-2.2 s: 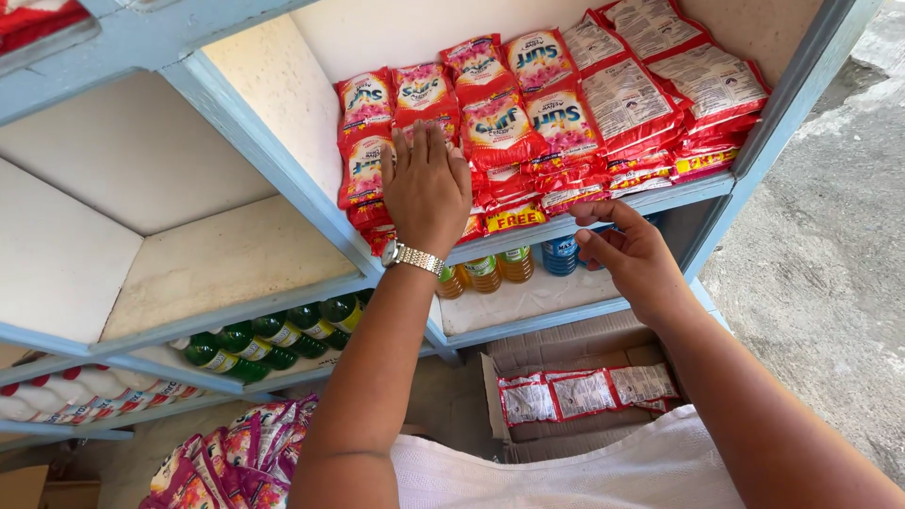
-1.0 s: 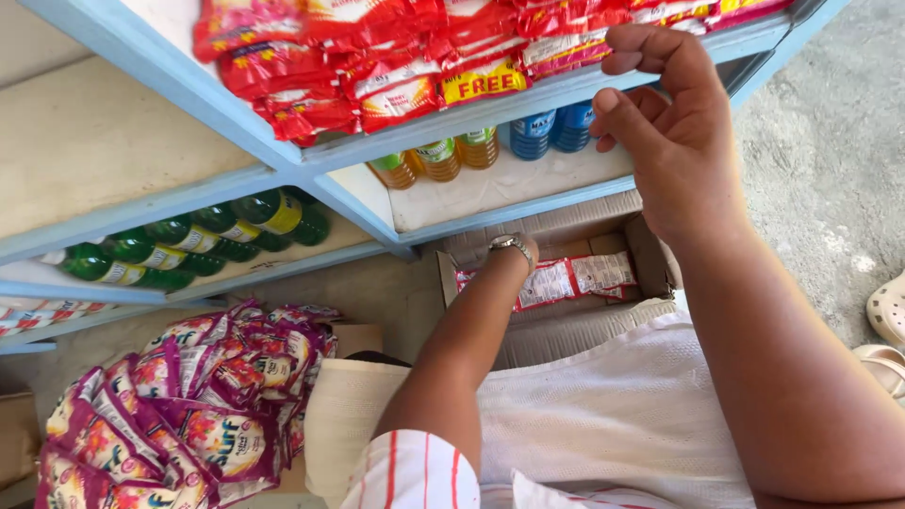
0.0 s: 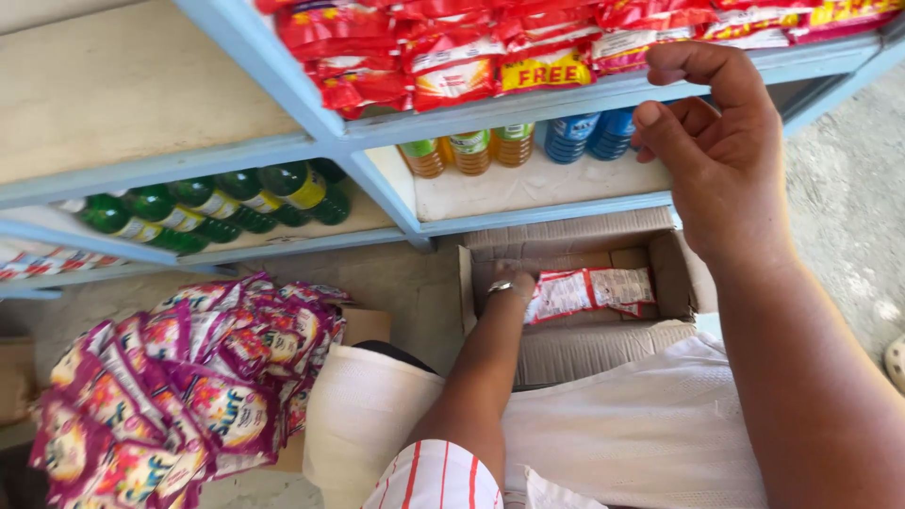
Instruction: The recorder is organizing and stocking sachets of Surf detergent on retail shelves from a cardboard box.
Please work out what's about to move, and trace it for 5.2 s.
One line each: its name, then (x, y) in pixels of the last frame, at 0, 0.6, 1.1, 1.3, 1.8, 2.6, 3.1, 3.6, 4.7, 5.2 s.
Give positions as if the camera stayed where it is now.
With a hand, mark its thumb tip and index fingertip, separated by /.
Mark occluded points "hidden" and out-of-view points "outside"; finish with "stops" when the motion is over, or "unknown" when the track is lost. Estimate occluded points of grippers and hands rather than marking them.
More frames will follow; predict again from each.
long strip of red Surf sachets: (568, 291) (532, 309) (406, 332) hidden (555, 307) (717, 256) hidden hidden (679, 313) hidden
small folded bunch of red Surf sachets: hidden hidden hidden hidden (500, 200) (512, 283) (535, 331) stops
left hand: (531, 259)/(524, 247) (555, 256)/(552, 242) (484, 153)/(495, 138) (495, 153)/(507, 144) (492, 145)/(511, 141) (513, 263)/(514, 251) (549, 195)/(556, 170) (509, 167)/(515, 149) (531, 171)/(547, 169) (559, 191)/(561, 171)
right hand: (648, 108)/(668, 61) (606, 141)/(603, 105) (535, 250)/(523, 155) (532, 225)/(521, 150) (573, 157)/(559, 146) (622, 115)/(601, 100) (611, 117)/(593, 102) (606, 120)/(589, 93) (581, 151)/(595, 98) (573, 173)/(570, 111)

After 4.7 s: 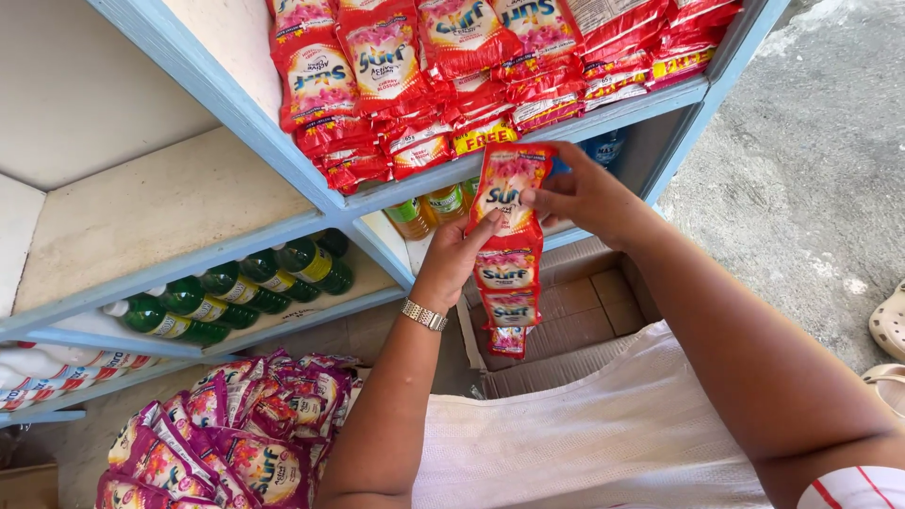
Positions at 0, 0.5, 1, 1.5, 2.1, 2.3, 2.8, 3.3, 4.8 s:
long strip of red Surf sachets: (509, 233) (507, 224) (492, 234) (493, 220) (525, 219) (518, 217) (508, 220) (527, 218) (483, 238)
left hand: (492, 217)/(506, 214) (517, 229)/(517, 214) (475, 217)/(474, 198) (445, 194)/(461, 184) (466, 202)/(473, 199) (462, 201)/(467, 194) (474, 211)/(475, 194) (514, 232)/(519, 214) (461, 212)/(444, 212)
right hand: (526, 195)/(530, 155) (523, 212)/(511, 167) (512, 214)/(505, 199) (515, 210)/(515, 208) (536, 203)/(541, 206) (536, 202)/(540, 205) (525, 199)/(522, 206) (538, 170)/(531, 173) (497, 240)/(485, 213)

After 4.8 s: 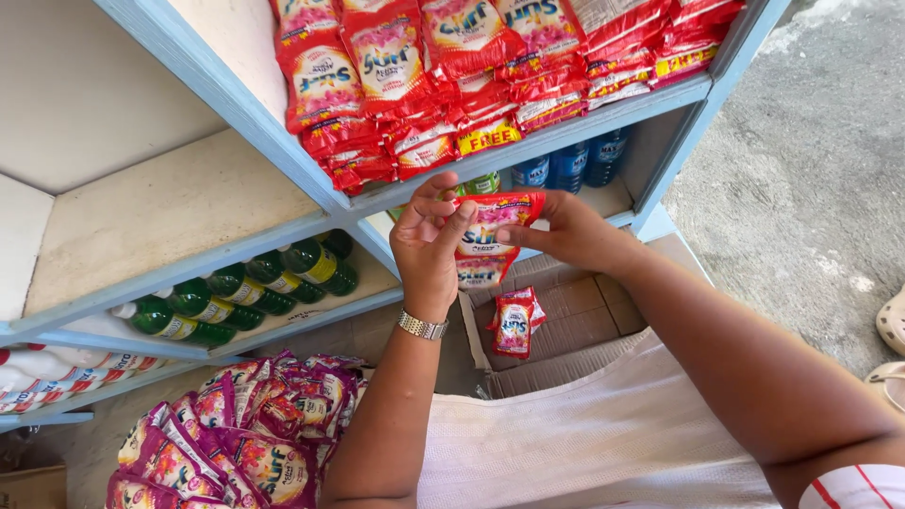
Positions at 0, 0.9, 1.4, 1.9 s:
long strip of red Surf sachets: (489, 238) (537, 140) outside outside
left hand: (467, 212)/(450, 212) (539, 164)/(526, 133) outside outside
right hand: (503, 240)/(490, 212) (574, 153)/(574, 112) (696, 87)/(715, 57) (681, 98)/(723, 65)

